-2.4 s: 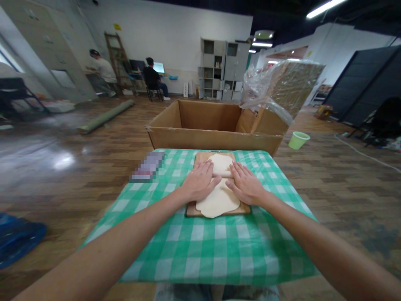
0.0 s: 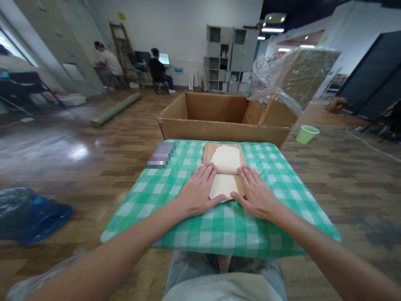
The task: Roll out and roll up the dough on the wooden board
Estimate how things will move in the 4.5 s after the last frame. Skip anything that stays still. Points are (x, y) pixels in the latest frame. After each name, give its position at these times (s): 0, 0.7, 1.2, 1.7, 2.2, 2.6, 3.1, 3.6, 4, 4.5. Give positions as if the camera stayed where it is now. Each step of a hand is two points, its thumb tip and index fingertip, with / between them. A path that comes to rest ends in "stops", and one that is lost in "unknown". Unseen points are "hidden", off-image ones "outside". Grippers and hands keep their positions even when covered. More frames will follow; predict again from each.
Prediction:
wooden rolling pin: (226, 170) (227, 160) (224, 159) (226, 162) (228, 169) (231, 176) (223, 163) (226, 153) (223, 158) (225, 171)
left hand: (225, 198)/(218, 169) (230, 150)/(224, 140) unknown
right hand: (232, 195)/(239, 170) (232, 157)/(234, 150) (231, 154)/(227, 149) (230, 160)/(232, 152) (232, 185)/(236, 165) (234, 205)/(238, 177) (232, 163)/(234, 152) (230, 142)/(230, 142) (227, 154)/(232, 149) (226, 195)/(235, 168)

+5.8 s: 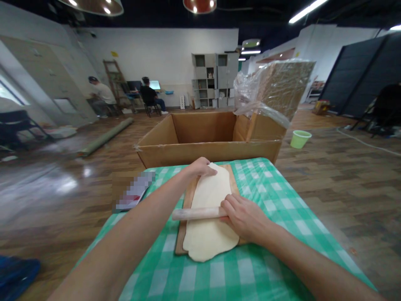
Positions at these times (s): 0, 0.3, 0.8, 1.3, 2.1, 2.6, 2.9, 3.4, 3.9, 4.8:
wooden rolling pin: (208, 213) (208, 214) (211, 209) (208, 211) (211, 210) (210, 194) (210, 182) (215, 176) (213, 193) (213, 173)
flat sheet of pale dough: (211, 204) (210, 203) (210, 201) (207, 192) (207, 195) (209, 200) stops
left hand: (217, 175)/(211, 174) (216, 169)/(210, 171) (217, 174)/(212, 175) (214, 162)/(212, 162) (205, 168)/(202, 162) (208, 186)/(210, 181) (203, 171)/(202, 169) (210, 169)/(208, 165) (213, 212)/(205, 188) (206, 167)/(209, 163)
right hand: (220, 218)/(225, 214) (222, 218)/(226, 215) (224, 214)/(224, 209) (224, 217)/(222, 212) (227, 216)/(222, 204) (220, 195)/(223, 194) (218, 177)/(218, 172) (218, 171)/(218, 167) (218, 205)/(224, 182) (216, 168)/(216, 161)

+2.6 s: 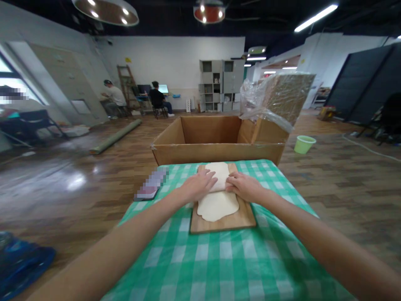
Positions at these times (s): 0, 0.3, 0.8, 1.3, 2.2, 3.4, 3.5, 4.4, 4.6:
wooden rolling pin: (219, 188) (218, 178) (222, 173) (222, 186) (221, 171) (220, 183) (221, 176) (219, 174) (219, 179)
left hand: (218, 180)/(219, 176) (212, 168)/(211, 167) (218, 167)/(216, 163) (222, 203)/(215, 182) (215, 165)/(217, 162) (221, 193)/(214, 175) (218, 172)/(215, 163) (218, 169)/(218, 164) (219, 179)/(215, 169)
right hand: (228, 189)/(230, 188) (227, 173)/(226, 170) (225, 169)/(225, 166) (227, 197)/(231, 179) (224, 166)/(224, 160) (225, 193)/(226, 176) (223, 173)/(225, 164) (220, 174)/(223, 166) (220, 188)/(223, 171)

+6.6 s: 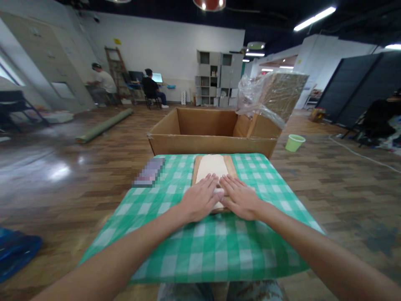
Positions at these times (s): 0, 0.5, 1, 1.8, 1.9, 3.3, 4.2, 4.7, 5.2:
wooden rolling pin: (220, 191) (215, 176) (219, 191) (222, 205) (222, 206) (251, 176) (226, 152) (244, 100) (243, 106)
flat sheet of pale dough: (212, 176) (212, 176) (212, 176) (212, 176) (212, 176) (216, 175) (212, 163) (222, 185) (218, 167)
left hand: (222, 195)/(220, 180) (217, 166)/(216, 158) (220, 198)/(216, 182) (210, 228)/(219, 205) (206, 222)/(214, 202) (207, 190)/(207, 192) (209, 165)/(209, 171) (217, 129)/(213, 138) (217, 132)/(212, 140)
right hand: (220, 199)/(220, 180) (218, 165)/(219, 161) (218, 205)/(222, 182) (228, 245)/(226, 207) (230, 243)/(226, 208) (241, 191)/(243, 186) (224, 163)/(230, 168) (231, 124)/(239, 130) (233, 130)/(239, 135)

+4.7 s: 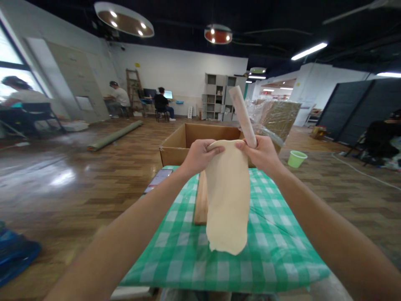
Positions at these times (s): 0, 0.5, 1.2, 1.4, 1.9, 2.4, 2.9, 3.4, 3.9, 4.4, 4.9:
wooden rolling pin: (246, 127) (245, 131) (220, 198) (218, 213) (216, 219) (223, 216) (237, 179) (236, 177) (218, 184) (216, 173) (216, 172)
flat sheet of pale dough: (227, 195) (225, 179) (217, 185) (216, 185) (217, 187) (218, 194) (219, 197) stops
left hand: (225, 148)/(220, 155) (224, 150)/(220, 156) (214, 163)/(212, 166) (214, 163)/(212, 166) (214, 166)/(212, 167) (210, 169)/(210, 166) (214, 195)/(208, 183) (217, 195)/(211, 183) (214, 176)/(214, 169) (211, 161)/(209, 164) (211, 163)/(208, 165)
right hand: (236, 144)/(242, 149) (237, 150)/(242, 153) (227, 206)/(227, 200) (229, 209)/(225, 204) (230, 209)/(231, 208) (236, 218)/(236, 218) (229, 186)/(235, 188) (231, 184)/(235, 186) (222, 186)/(225, 185) (223, 166)/(225, 167) (222, 165)/(224, 166)

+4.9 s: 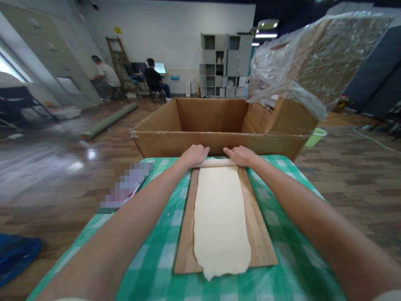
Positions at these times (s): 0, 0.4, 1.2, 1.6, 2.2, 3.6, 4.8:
wooden rolling pin: (216, 163) (219, 172) (217, 166) (217, 168) (222, 176) (220, 185) (221, 189)
left hand: (209, 151)/(206, 154) (210, 168)/(209, 162) (207, 158)/(208, 154) (208, 164)/(209, 160) (211, 177)/(206, 165) (214, 201)/(204, 175) (214, 213)/(206, 181)
right hand: (225, 154)/(228, 155) (230, 170)/(233, 159) (229, 162)/(228, 158) (228, 163)/(230, 157) (231, 184)/(232, 166) (234, 217)/(237, 180) (234, 225)/(236, 188)

